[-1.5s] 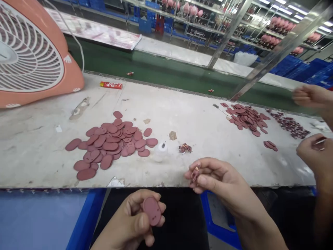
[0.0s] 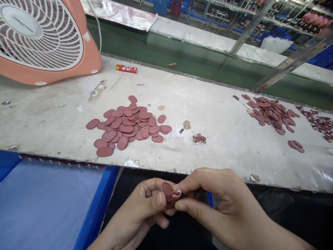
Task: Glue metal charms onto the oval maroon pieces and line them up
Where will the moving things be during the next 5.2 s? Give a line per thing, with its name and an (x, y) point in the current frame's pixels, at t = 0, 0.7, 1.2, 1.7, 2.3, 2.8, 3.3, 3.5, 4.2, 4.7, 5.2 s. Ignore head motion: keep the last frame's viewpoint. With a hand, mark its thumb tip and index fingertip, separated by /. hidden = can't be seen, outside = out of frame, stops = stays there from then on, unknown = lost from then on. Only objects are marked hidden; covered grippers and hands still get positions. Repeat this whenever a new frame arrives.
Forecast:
oval maroon piece: (168, 194) (167, 194) (165, 195) (161, 194) (163, 194) (161, 197) (161, 208) (160, 195) (162, 197) (155, 198) (146, 198)
small maroon figure charm: (175, 195) (174, 193) (170, 195) (167, 197) (168, 198) (169, 205) (169, 221) (169, 206) (169, 203) (161, 201) (150, 202)
left hand: (170, 195)/(173, 195) (167, 193)/(171, 196) (162, 192)/(169, 198) (160, 190)/(169, 197) (162, 193)/(170, 199) (162, 202)/(169, 201) (165, 224)/(166, 196) (160, 202)/(168, 198) (162, 198)/(171, 199) (145, 200)/(162, 192) (136, 195)/(154, 196)
right hand: (178, 204)/(175, 202) (177, 201)/(174, 201) (174, 200)/(169, 203) (173, 200)/(165, 205) (174, 199)/(167, 207) (175, 208)/(168, 211) (252, 162)/(223, 165) (176, 206)/(170, 194) (175, 205)/(167, 209) (182, 200)/(174, 188) (155, 214)/(146, 196)

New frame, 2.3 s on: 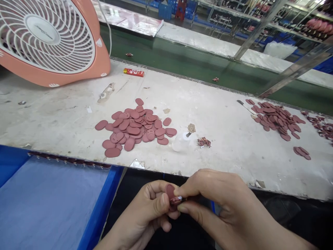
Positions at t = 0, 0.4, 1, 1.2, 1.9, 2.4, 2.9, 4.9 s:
oval maroon piece: (171, 196) (171, 198) (171, 209) (170, 196) (171, 199) (163, 199) (155, 199) hidden
small maroon figure charm: (177, 200) (179, 207) (179, 222) (178, 207) (179, 204) (169, 202) (160, 203) hidden
left hand: (171, 195)/(178, 201) (173, 203)/(177, 202) (177, 224)/(174, 198) (171, 203)/(177, 199) (172, 199)/(179, 201) (155, 200)/(170, 194) (146, 195)/(162, 197) (110, 169)/(108, 166)
right hand: (184, 201)/(177, 208) (184, 210)/(179, 212) (260, 167)/(230, 169) (185, 207)/(179, 196) (184, 206)/(177, 210) (192, 202)/(184, 190) (166, 215)/(157, 197) unknown

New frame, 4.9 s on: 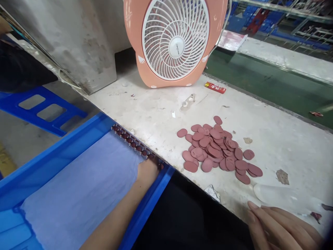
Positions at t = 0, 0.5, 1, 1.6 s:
translucent glue bottle: (281, 198) (281, 198) (281, 198) outside
left hand: (160, 166)/(158, 161) (160, 164)/(156, 161) (161, 149)/(160, 145) (239, 191)/(230, 208)

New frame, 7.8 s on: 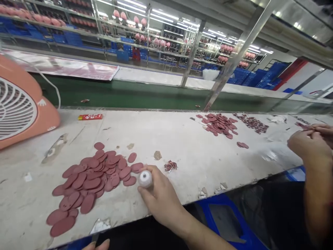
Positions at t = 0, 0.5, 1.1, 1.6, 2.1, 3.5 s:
small maroon figure charm: (171, 166) (170, 166) (161, 240) outside outside outside
right hand: (141, 192)/(140, 172) (174, 165)/(174, 163) outside/(160, 241) outside outside outside

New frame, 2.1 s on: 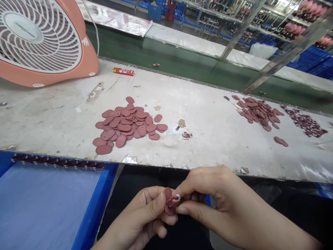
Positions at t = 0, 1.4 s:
oval maroon piece: (169, 201) (165, 194)
small maroon figure charm: (175, 200) (170, 194)

